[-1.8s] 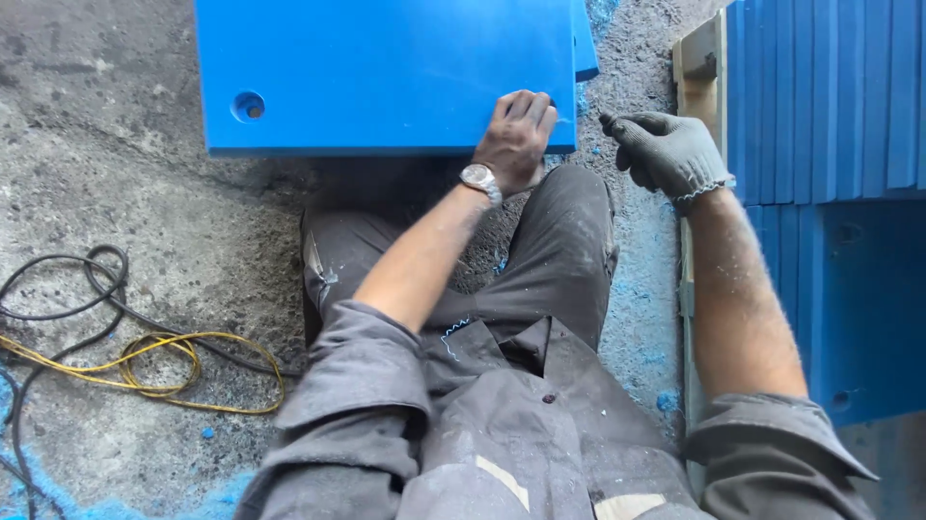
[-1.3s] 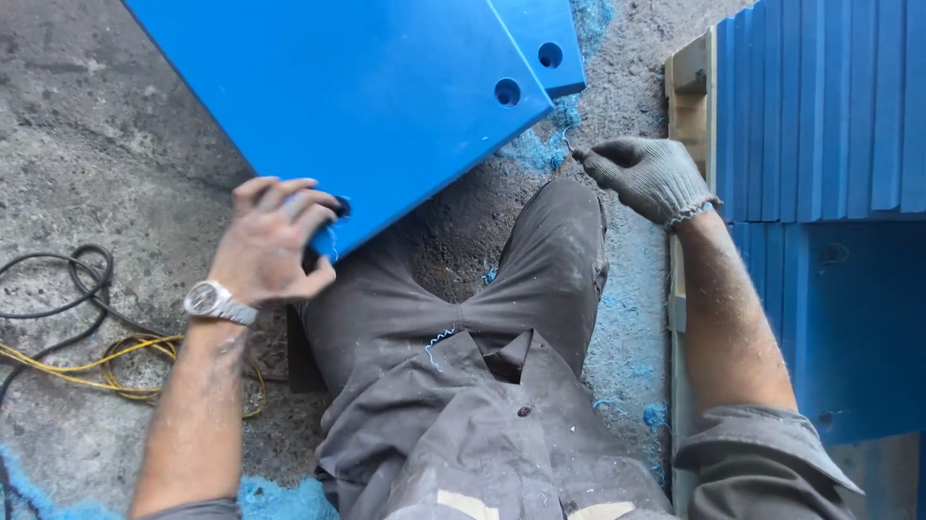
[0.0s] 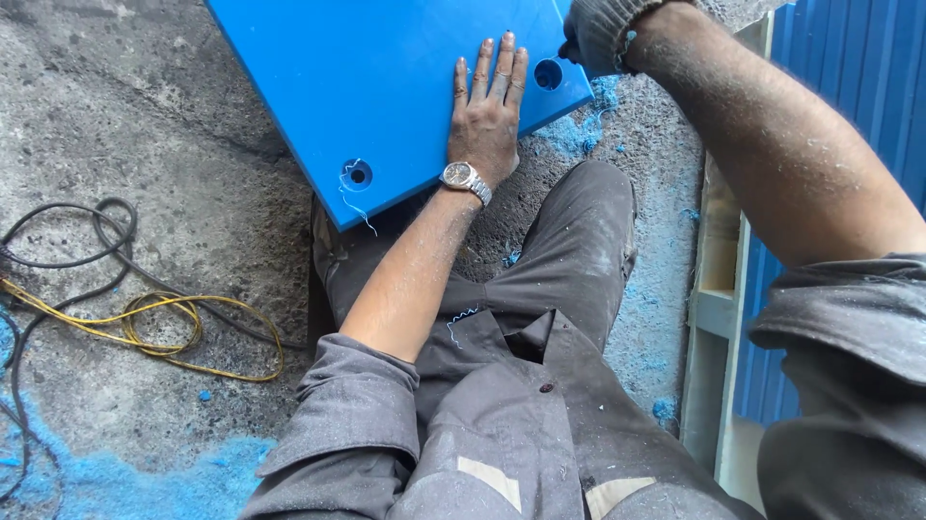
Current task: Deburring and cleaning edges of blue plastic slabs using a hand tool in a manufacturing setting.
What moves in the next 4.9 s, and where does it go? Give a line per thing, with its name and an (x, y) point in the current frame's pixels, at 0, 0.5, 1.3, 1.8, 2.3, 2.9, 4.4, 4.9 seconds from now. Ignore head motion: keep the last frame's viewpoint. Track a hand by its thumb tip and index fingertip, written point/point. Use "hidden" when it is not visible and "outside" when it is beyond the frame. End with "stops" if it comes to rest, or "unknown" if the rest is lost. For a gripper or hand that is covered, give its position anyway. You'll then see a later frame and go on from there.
blue plastic slab with corner holes: (383, 72) (376, 76) (415, 84) (404, 94) (408, 103) (409, 112) (406, 58) (416, 70)
handheld deburring tool: (567, 52) (588, 77) (623, 120) (585, 124) (556, 135) (478, 174) (605, 220) (608, 219)
left hand: (491, 113)/(524, 48) (499, 113)/(522, 44) (354, 177)/(308, 147) (319, 196)/(310, 179) (322, 196)/(313, 177) (317, 199)/(309, 182) (584, 62)/(595, 36) (446, 204)/(465, 200)

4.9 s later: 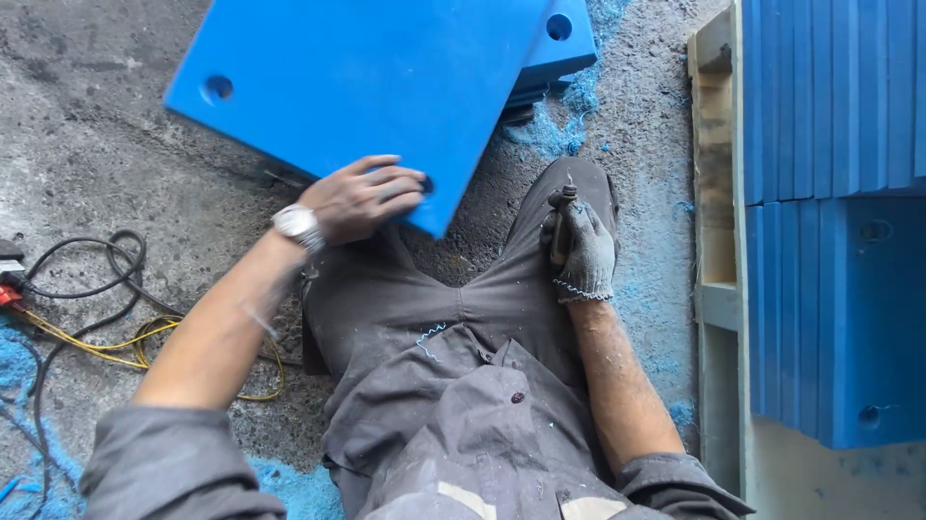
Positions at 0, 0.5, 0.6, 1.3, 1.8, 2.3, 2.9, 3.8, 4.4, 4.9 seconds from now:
blue plastic slab with corner holes: (362, 72) (319, 52) (328, 49) (344, 60) (327, 87) (319, 92) (323, 90) (323, 88) (327, 88) (332, 87)
handheld deburring tool: (563, 217) (553, 217) (554, 217) (539, 218) (519, 118) (520, 109) hidden hidden (533, 103) (500, 107)
left hand: (397, 202)/(417, 197) (292, 199)/(276, 156) (322, 176)/(292, 132) (413, 138)/(442, 103) (416, 165)/(444, 87) (414, 165)/(442, 87) (423, 158)/(448, 77) (425, 159)/(451, 80) stops
right hand: (576, 206)/(556, 200) (562, 211)/(546, 205) (561, 212)/(547, 204) (547, 217)/(539, 206) (524, 124)/(538, 103) (541, 111)/(549, 98) (497, 109)/(515, 94) (516, 113)/(533, 106) (530, 104)/(554, 85) (500, 112)/(529, 94)

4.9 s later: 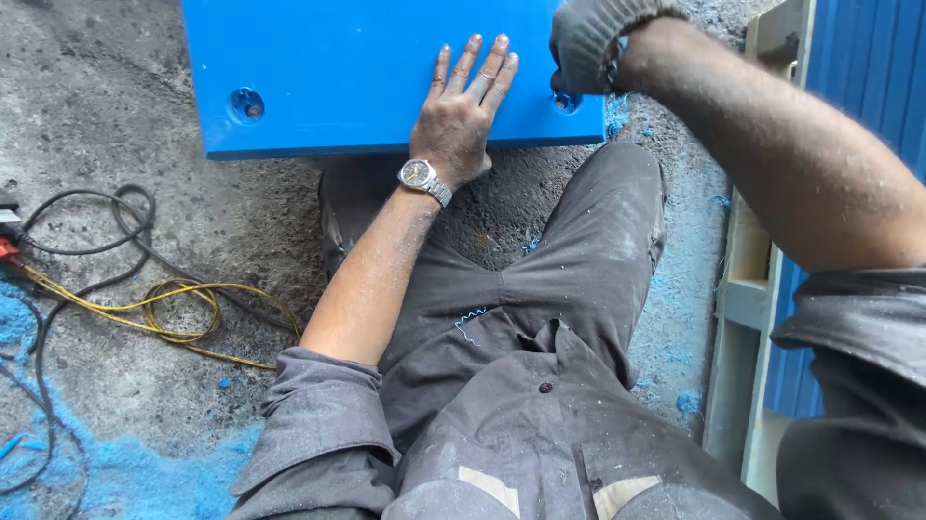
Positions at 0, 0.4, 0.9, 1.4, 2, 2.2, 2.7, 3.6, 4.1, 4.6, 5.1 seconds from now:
blue plastic slab with corner holes: (383, 61) (387, 59) (384, 63) (380, 70) (407, 68) (396, 72) (387, 72) (380, 87) (388, 84) (406, 62) (421, 80)
handheld deburring tool: (558, 82) (601, 83) (644, 132) (650, 157) (647, 175) (647, 165) (563, 102) (575, 90) (580, 85) (634, 141) (620, 164)
left hand: (476, 142)/(517, 55) (476, 142)/(522, 59) (528, 160)/(554, 96) (581, 144)/(555, 118) (495, 258)/(480, 223) (398, 274)/(391, 238) (447, 150)/(494, 77) (463, 155)/(493, 68) (466, 148)/(502, 69) (571, 165)/(573, 101) (516, 244)/(487, 247)
right hand: (560, 87)/(591, 67) (605, 80)/(650, 73) (651, 128)/(651, 146) (654, 159)/(643, 174) (652, 171)/(637, 181) (652, 172)/(642, 163) (558, 107)/(588, 98) (536, 122)/(566, 106) (580, 77)/(616, 65) (631, 149)/(631, 160) (619, 159)/(607, 189)

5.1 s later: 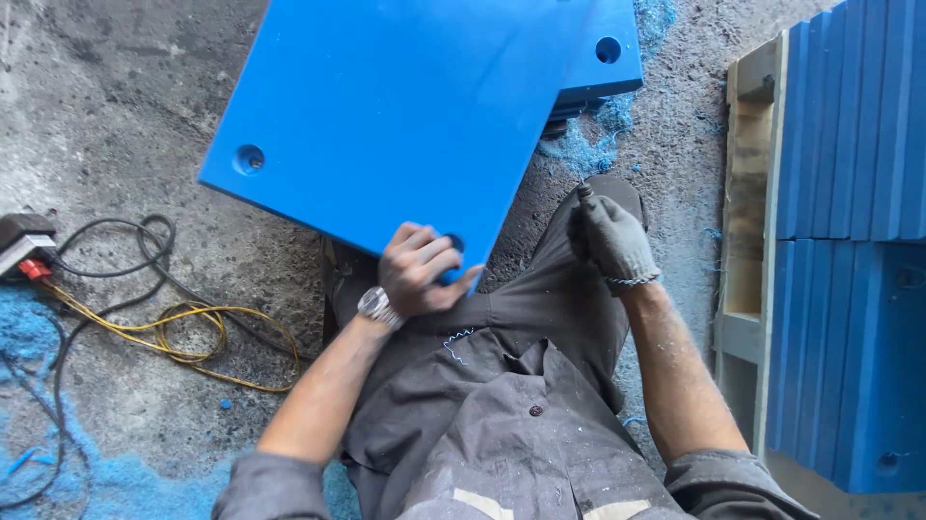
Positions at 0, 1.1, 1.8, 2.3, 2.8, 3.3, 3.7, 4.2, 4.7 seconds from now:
blue plastic slab with corner holes: (398, 116) (432, 157) (612, 292) (751, 354) outside outside outside outside outside
handheld deburring tool: (586, 196) (663, 197) (675, 497) outside outside outside outside outside (911, 470)
left hand: (479, 265)/(452, 267) (339, 233)/(316, 216) (560, 294)/(534, 254) (713, 338)/(673, 316) (839, 400)/(781, 353) (793, 400)/(775, 398) (692, 260)/(691, 260) (676, 224)/(672, 217) (897, 343)/outside
right hand: (584, 191)/(575, 219) (635, 190)/(627, 211) (706, 491)/(697, 484) (806, 516)/(794, 518) (781, 481)/outside (866, 478)/outside (852, 488)/outside (876, 444)/outside (865, 451)/outside

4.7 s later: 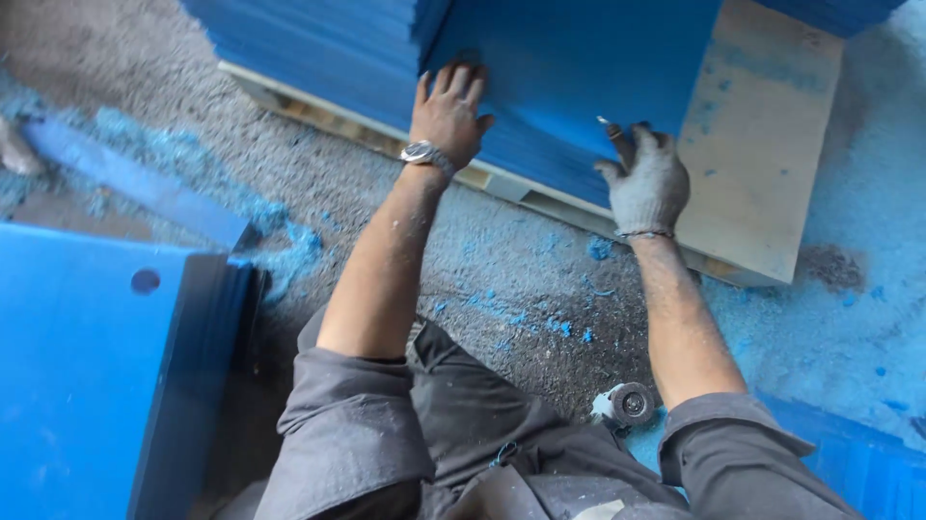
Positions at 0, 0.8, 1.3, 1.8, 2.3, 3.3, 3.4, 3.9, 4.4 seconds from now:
blue plastic slab with corner holes: (572, 61) (572, 39) (586, 56) (590, 39) (597, 44) (572, 90) stops
blue plastic slab with corner holes: (72, 368) (72, 368) (72, 368) (72, 368) (72, 368) (57, 512) outside outside outside
handheld deburring tool: (619, 142) (632, 132) (641, 175) (635, 153) (645, 136) (446, 295) (389, 337) (215, 441) (209, 419)
left hand: (494, 121)/(485, 66) (504, 112)/(493, 66) (508, 152)/(495, 110) (507, 124)/(493, 87) (504, 116)/(493, 81) (213, 340)/(202, 320) (231, 337)/(222, 332) outside/(127, 509) (179, 510)/(142, 495)
right hand: (596, 170)/(636, 128) (608, 153)/(646, 115) (616, 185)/(636, 161) (610, 177)/(649, 136) (616, 166)/(660, 122) (438, 311)/(436, 292) (400, 346)/(395, 330) (217, 454)/(226, 423) (210, 426)/(216, 390)

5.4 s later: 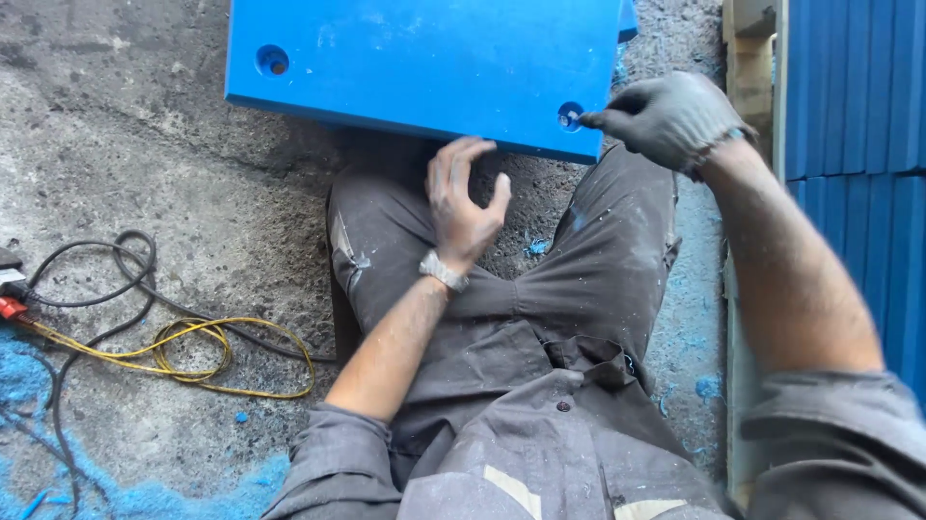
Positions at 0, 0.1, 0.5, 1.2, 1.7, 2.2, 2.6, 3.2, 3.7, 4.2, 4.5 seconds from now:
blue plastic slab with corner holes: (422, 61) (422, 61) (407, 63) (352, 127) (368, 127) (362, 131) (368, 131) (391, 120) (383, 104) (372, 97) (362, 98)
handheld deburring tool: (590, 120) (630, 106) (641, 146) (574, 115) (528, 103) (543, 136) (515, 114) (545, 171) (498, 245) (603, 139) (613, 155)
left hand: (501, 177)/(488, 148) (539, 178)/(511, 157) (525, 153)/(522, 176) (302, 210)/(279, 221) (314, 176)/(220, 171) (314, 176)/(218, 167) (318, 181)/(220, 165) (303, 144)/(219, 95) (414, 54)/(382, 13) (503, 128)/(509, 87) (488, 162)/(496, 122)
right hand: (592, 133)/(620, 121) (630, 116)/(644, 115) (649, 147)/(651, 144) (577, 125)/(584, 104) (553, 99)/(556, 85) (559, 127)/(577, 123) (525, 110)/(530, 91) (551, 182)/(554, 172) (497, 261)/(497, 237) (589, 157)/(586, 141) (597, 168)/(597, 152)

